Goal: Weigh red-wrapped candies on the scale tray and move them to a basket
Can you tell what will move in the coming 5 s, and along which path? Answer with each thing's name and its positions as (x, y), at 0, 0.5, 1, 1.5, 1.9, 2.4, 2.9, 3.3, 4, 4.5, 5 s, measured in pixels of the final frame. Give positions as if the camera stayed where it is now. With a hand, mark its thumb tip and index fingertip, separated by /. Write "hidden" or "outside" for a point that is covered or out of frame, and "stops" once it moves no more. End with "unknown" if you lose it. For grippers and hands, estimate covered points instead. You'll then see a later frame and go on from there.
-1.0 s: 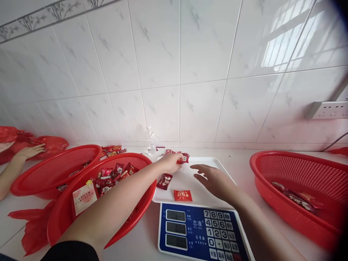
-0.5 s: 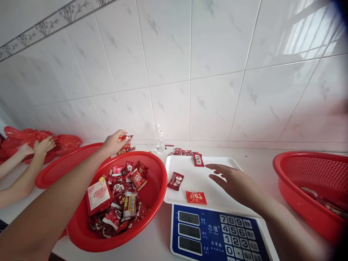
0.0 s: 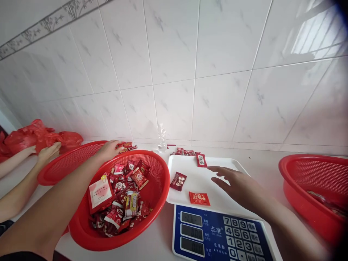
bunch of three red candy packets: (193, 181) (197, 180) (203, 193) (205, 184) (191, 179) hidden hidden hidden hidden hidden hidden
bunch of red and gold candy packets: (131, 203) (131, 203) (131, 203) (131, 203) (131, 203) (131, 203) (131, 203) (143, 189) (151, 199) (151, 165) (199, 185)
left hand: (124, 148)/(123, 146) (211, 167)/(205, 154) (210, 198)/(202, 182) (210, 184)/(204, 179) (188, 174)/(191, 174) (99, 141)/(97, 138) (128, 227)/(148, 197) (144, 195)/(142, 196) (150, 211)/(158, 196) (160, 171)/(156, 169) (173, 165)/(173, 155)
right hand: (213, 176)/(207, 169) (221, 177)/(210, 166) (220, 178)/(211, 167) (216, 180)/(207, 169) (216, 179)/(208, 169) (211, 182)/(203, 171) (210, 185)/(202, 172) (211, 186)/(203, 173) (208, 188)/(200, 175) (210, 186)/(202, 173) (211, 190)/(199, 176)

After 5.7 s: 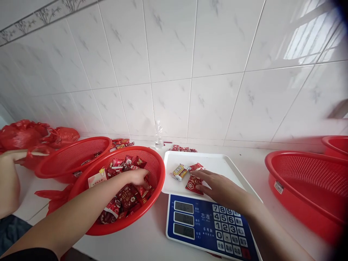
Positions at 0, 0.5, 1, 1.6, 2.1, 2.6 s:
large red and gold snack packet: (144, 187) (166, 160) (182, 186) (178, 184) (178, 184) (182, 183)
red candy packet with gold print: hidden hidden (142, 162) (139, 166) (188, 168) (185, 171)
left hand: (149, 189)/(150, 182) (172, 155)/(167, 154) (186, 184)/(184, 159) (140, 173)/(142, 166) (148, 158)/(149, 159) (188, 187)/(187, 165)
right hand: (198, 183)/(190, 173) (200, 182)/(191, 171) (193, 187)/(184, 174) (197, 183)/(187, 168) (201, 184)/(192, 170) (188, 186)/(183, 169)

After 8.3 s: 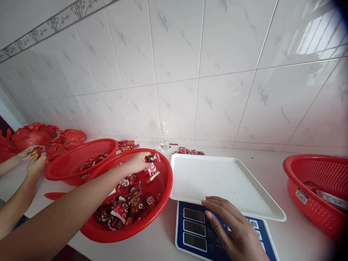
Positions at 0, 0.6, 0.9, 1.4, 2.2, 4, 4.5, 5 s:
bunch of red and white snack packets: (153, 166) (197, 183) stops
bunch of small red and orange candies: hidden hidden hidden (157, 198) (154, 178) (186, 177) stops
left hand: (154, 165)/(156, 161) (172, 167)/(174, 161) (156, 190)/(157, 181) (154, 212)/(160, 204) (153, 184)/(155, 180) (154, 210)/(158, 209) (151, 179)/(148, 168) (153, 172)/(157, 173)
right hand: (208, 214)/(200, 204) (210, 207)/(203, 197) (210, 209)/(203, 199) (210, 209)/(203, 201) (212, 209)/(204, 201) (203, 209)/(198, 195) stops

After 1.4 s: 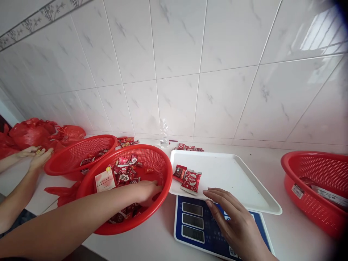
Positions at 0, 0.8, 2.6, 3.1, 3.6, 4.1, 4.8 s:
bunch of small red and orange candies: (157, 193) (154, 173) (185, 173) stops
left hand: (154, 206)/(159, 198) (153, 179)/(155, 176) (153, 204)/(158, 203) (150, 174)/(148, 164) (153, 168)/(156, 169) (152, 183)/(155, 179) (157, 179)/(159, 181)
right hand: (209, 203)/(202, 195) (211, 203)/(204, 195) (202, 203)/(198, 190) stops

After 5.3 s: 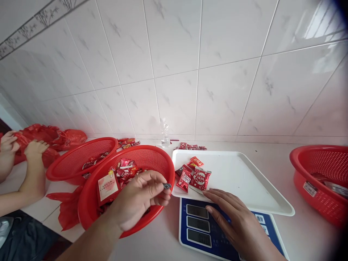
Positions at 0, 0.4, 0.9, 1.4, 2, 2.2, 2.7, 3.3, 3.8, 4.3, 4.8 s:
small dark gray object: (167, 186) (199, 224) (213, 232) (209, 227) (192, 244) (187, 256) outside (200, 260) (200, 257) (202, 260) (202, 260)
left hand: (165, 186)/(164, 185) (192, 227)/(194, 229) (205, 237)/(213, 243) (205, 230)/(204, 223) (189, 253)/(190, 245) outside/(186, 254) outside outside outside outside (145, 193)/(149, 196)
right hand: (209, 206)/(202, 193) (215, 217)/(207, 203) (222, 239)/(209, 227) (214, 235)/(207, 227) (195, 253)/(193, 251) (197, 258)/(192, 247) (230, 211)/(224, 211) (224, 213)/(218, 211) (221, 210)/(216, 211) (215, 213)/(209, 213) (216, 214)/(210, 213)

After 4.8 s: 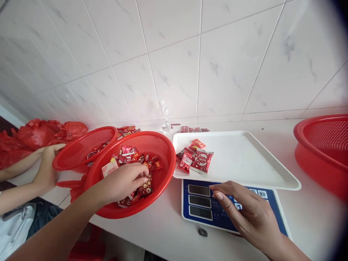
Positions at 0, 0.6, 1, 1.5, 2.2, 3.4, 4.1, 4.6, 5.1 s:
bunch of red and white snack packets: (201, 161) (201, 161) (201, 161) (201, 161) (201, 161) (194, 157) (213, 138) outside outside
bunch of small red and orange candies: (189, 157) (189, 157) (189, 157) (189, 157) (189, 157) (186, 150) hidden hidden hidden
small orange-red candy: (158, 165) (156, 157) (161, 148) (168, 136) (200, 147) (197, 142) (197, 142) (197, 142) hidden
left hand: (145, 176)/(150, 179) (161, 159)/(154, 156) (159, 165)/(159, 163) (172, 137)/(171, 140) (216, 154)/(205, 136) (184, 178)/(180, 152) (181, 172)/(180, 156) (180, 170)/(180, 155) (179, 171)/(177, 147)
right hand: (218, 191)/(211, 191) (217, 194)/(210, 192) (216, 193)/(208, 192) (217, 190)/(209, 189) (218, 186)/(210, 187) (191, 168)/(189, 145) (212, 142)/(215, 138) outside unknown

